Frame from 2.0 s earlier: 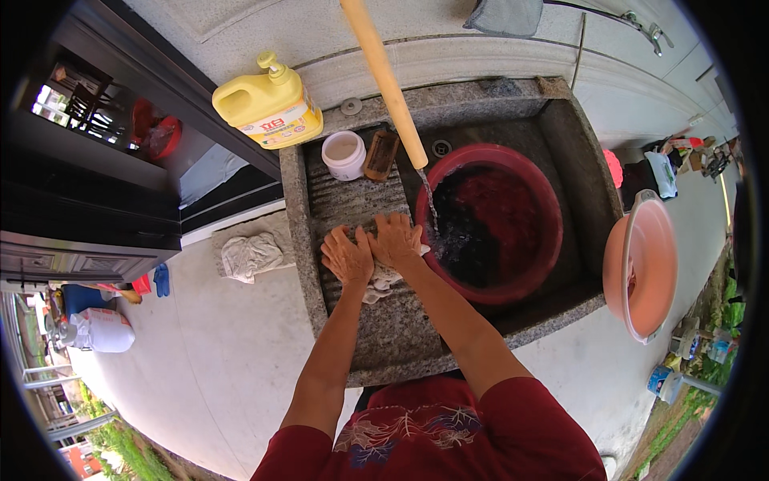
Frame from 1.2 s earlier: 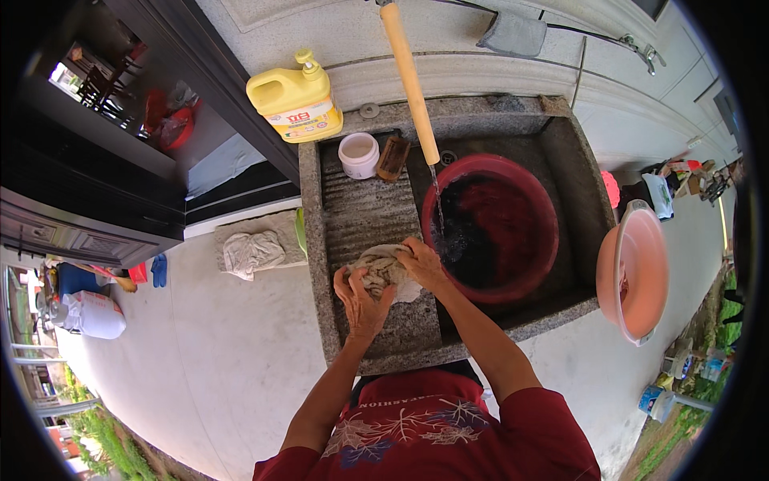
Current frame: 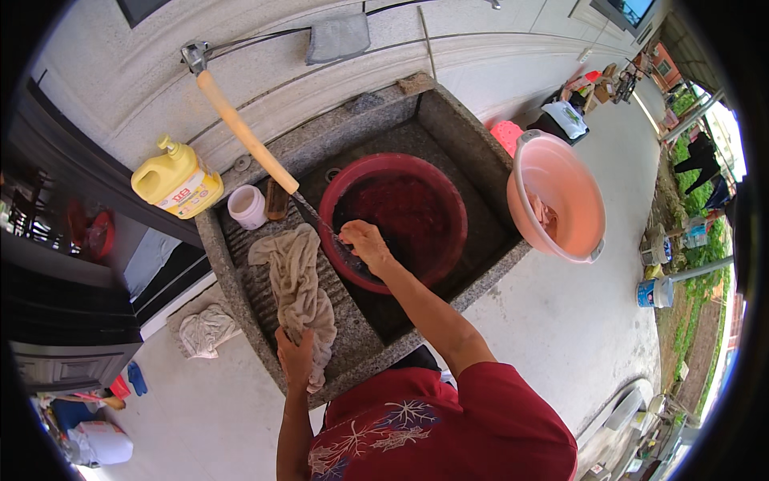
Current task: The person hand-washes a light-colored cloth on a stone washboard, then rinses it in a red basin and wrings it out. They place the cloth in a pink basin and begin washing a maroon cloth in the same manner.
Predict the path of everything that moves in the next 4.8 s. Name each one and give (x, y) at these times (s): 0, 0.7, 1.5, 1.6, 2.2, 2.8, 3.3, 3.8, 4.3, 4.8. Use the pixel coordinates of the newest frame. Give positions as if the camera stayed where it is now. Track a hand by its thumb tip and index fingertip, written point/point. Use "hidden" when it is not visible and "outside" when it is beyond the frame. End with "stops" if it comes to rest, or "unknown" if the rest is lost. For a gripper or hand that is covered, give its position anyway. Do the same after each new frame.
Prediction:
light beige cloth: (300, 295) (295, 287) (320, 333) (325, 337) (339, 324) (338, 321) (338, 337) (334, 342) (338, 339) (266, 318)
left hand: (310, 330)/(288, 322) (317, 293)/(287, 276) (339, 316)/(293, 296) (342, 322)/(302, 299) (353, 307)/(300, 293) (351, 305)/(296, 292) (349, 322)/(302, 299) (343, 323)/(293, 300) (342, 321)/(292, 302) (264, 285)/(248, 270)
right hand: (342, 231)/(340, 232) (358, 237)/(353, 249) (294, 291)/(293, 280) (297, 314)/(300, 311) (305, 289)/(310, 286) (294, 267)/(299, 264) (298, 293)/(306, 290) (313, 321)/(317, 312) (295, 296)/(306, 298) (295, 275)/(279, 236)

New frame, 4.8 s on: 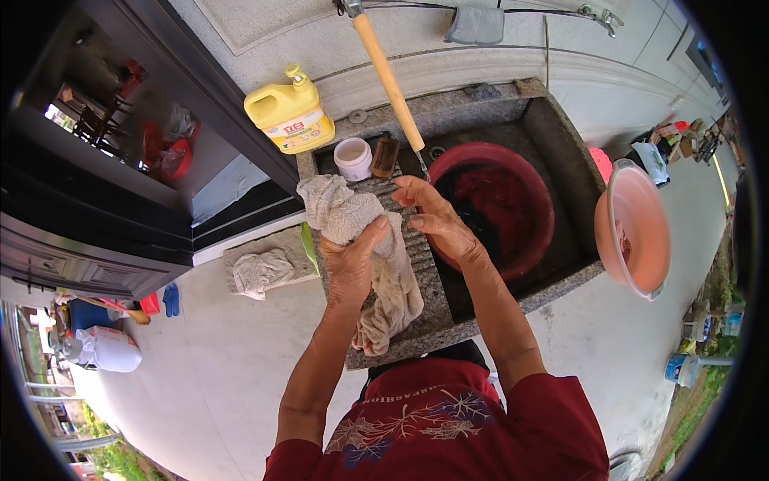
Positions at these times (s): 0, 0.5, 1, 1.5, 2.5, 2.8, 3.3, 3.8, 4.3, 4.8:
light beige cloth: (370, 255) (278, 271) (393, 270) (413, 290) (404, 299) (402, 298) (394, 273) (393, 285) stops
left hand: (380, 222)/(366, 205) (256, 318)/(233, 221) (415, 328)/(386, 312) (435, 320)/(385, 276) (399, 266)/(392, 265) (389, 255)/(383, 257) (400, 247)/(377, 232) (414, 259)/(383, 230) (415, 252)/(383, 226) (406, 260)/(384, 236)
right hand: (412, 222)/(399, 184) (393, 226)/(380, 213) (374, 226)/(377, 202) (372, 252)/(378, 249) (397, 258)/(402, 263) (387, 250)/(396, 258) (450, 220)/(439, 221) (407, 223)/(396, 242) (458, 225)/(444, 227) (407, 238)/(393, 247)

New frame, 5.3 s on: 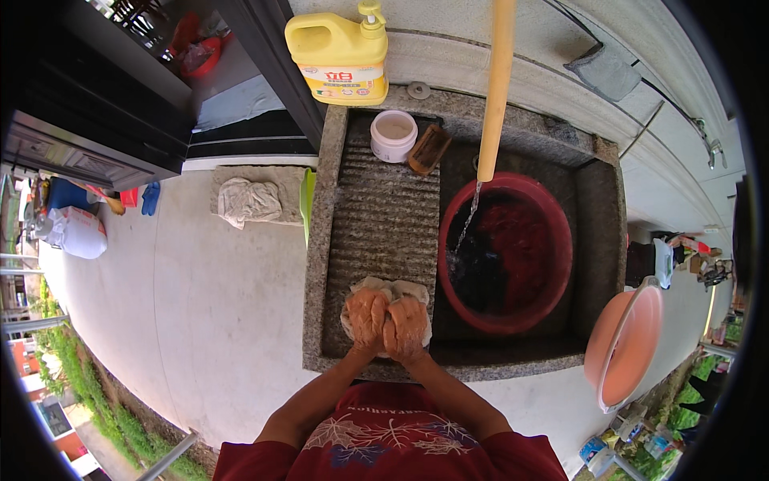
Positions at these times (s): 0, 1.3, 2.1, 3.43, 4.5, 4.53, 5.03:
light beige cloth: (386, 310) (388, 294) (397, 318) (401, 279) (453, 276) (461, 278) (525, 279)
left hand: (391, 306)/(382, 296) (385, 270)/(380, 275) (390, 304)/(384, 304) (395, 283)/(386, 280) (343, 212)/(377, 222) (349, 215)/(385, 226) (450, 256)/(448, 253)
right hand: (387, 317)/(386, 312) (389, 282)/(392, 278) (390, 319)/(398, 306) (390, 287)/(403, 285) (576, 270)/(569, 283) (583, 270)/(576, 282) (594, 236)/(596, 233)

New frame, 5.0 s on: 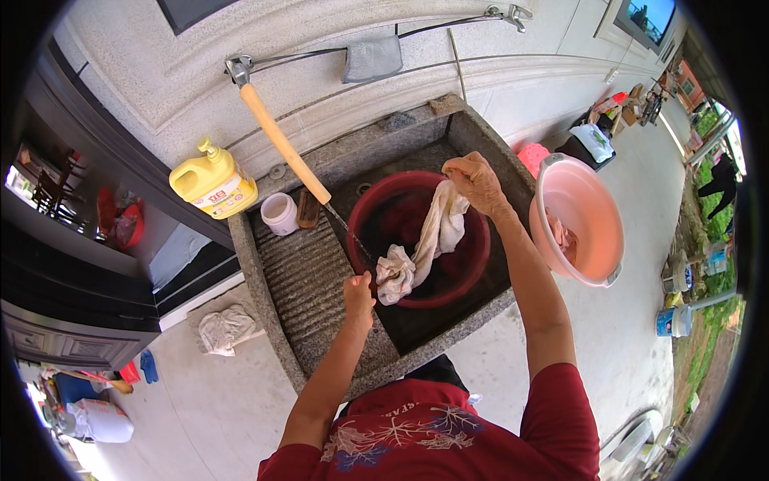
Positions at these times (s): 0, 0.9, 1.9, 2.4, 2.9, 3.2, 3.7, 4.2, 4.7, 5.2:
light beige cloth: (423, 247) (411, 247) (415, 257) (413, 243) (419, 255) (408, 228) (414, 250) (413, 247) (414, 234) (422, 240)
left hand: (368, 271)/(368, 271) (421, 273)/(406, 265) (395, 268)/(385, 271) (378, 253)/(387, 251) (374, 265)/(390, 259) (365, 241)/(373, 238) (399, 254)/(381, 244) (398, 242)/(396, 244) (385, 231)/(402, 230) (403, 240)/(414, 239)
right hand: (452, 174)/(453, 171) (411, 242)/(409, 222) (414, 246)/(408, 232) (380, 264)/(389, 263) (375, 273)/(384, 262) (428, 176)/(429, 188) (413, 230)/(415, 215) (437, 238)/(434, 232) (385, 236)/(396, 241) (408, 212)/(416, 222)

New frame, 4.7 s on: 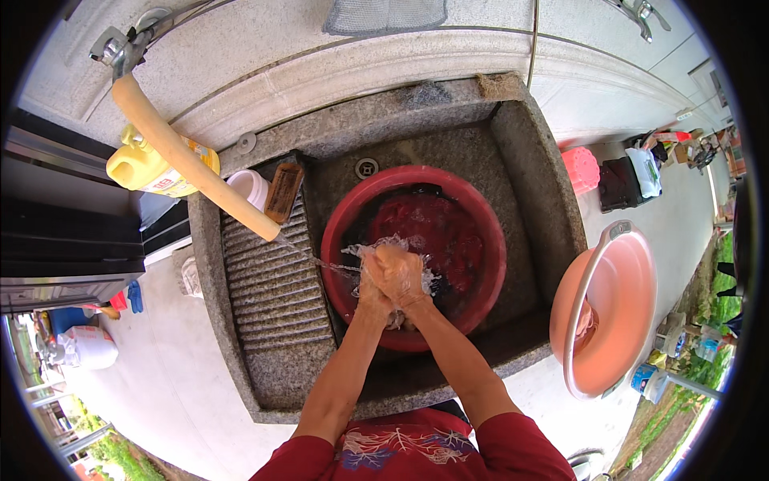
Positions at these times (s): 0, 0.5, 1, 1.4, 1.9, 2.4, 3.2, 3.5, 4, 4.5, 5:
light beige cloth: (399, 286) (411, 286) (405, 289) (432, 293) (435, 271) (400, 278) (416, 260) stops
left hand: (372, 244)/(394, 249) (395, 256)/(410, 256) (398, 249)/(402, 256) (401, 268)/(401, 258) (377, 294)/(379, 289) (374, 262)/(391, 262) (377, 243)/(386, 244) (375, 239)/(382, 237) (387, 234)/(390, 236) (381, 226)/(385, 226) (409, 259)/(421, 272)
right hand: (369, 256)/(383, 263) (409, 225)/(416, 241) (425, 245)/(432, 232) (402, 261)/(397, 252) (480, 219)/(469, 214) (380, 249)/(389, 247) (422, 219)/(407, 220) (413, 217)/(397, 223) (348, 294)/(348, 291) (340, 311)/(333, 293) (424, 205)/(415, 215)

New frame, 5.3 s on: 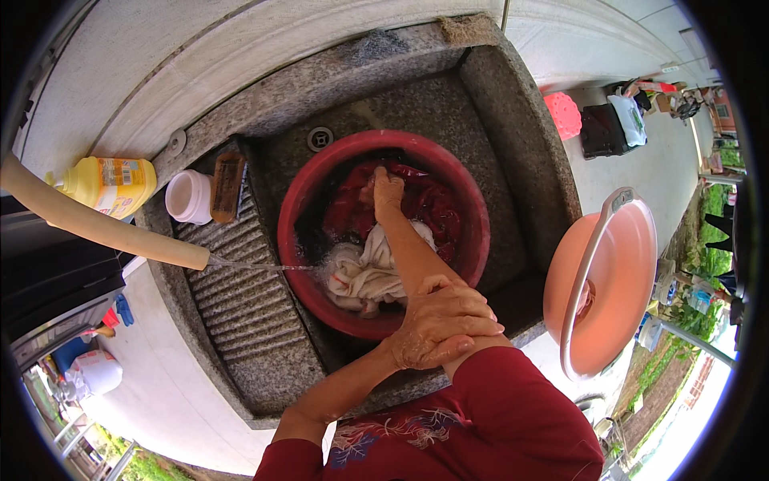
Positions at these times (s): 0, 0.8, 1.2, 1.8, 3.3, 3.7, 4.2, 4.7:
light beige cloth: (370, 271) (390, 267) (383, 292) (361, 289) (396, 294) (394, 340) (394, 259) (410, 280)
left hand: (475, 324)/(487, 316) (355, 270)/(340, 258) (327, 246)/(349, 248) (334, 250)/(348, 246) (342, 281)/(347, 284) (238, 302)/(261, 301) (364, 251)/(344, 236) (319, 233)/(356, 227)
right hand: (377, 164)/(371, 180) (366, 268)/(366, 252) (358, 283)/(355, 273) (329, 247)/(347, 252) (402, 291)/(402, 273) (444, 301)/(439, 291) (390, 243)/(391, 223) (340, 306)/(339, 285)

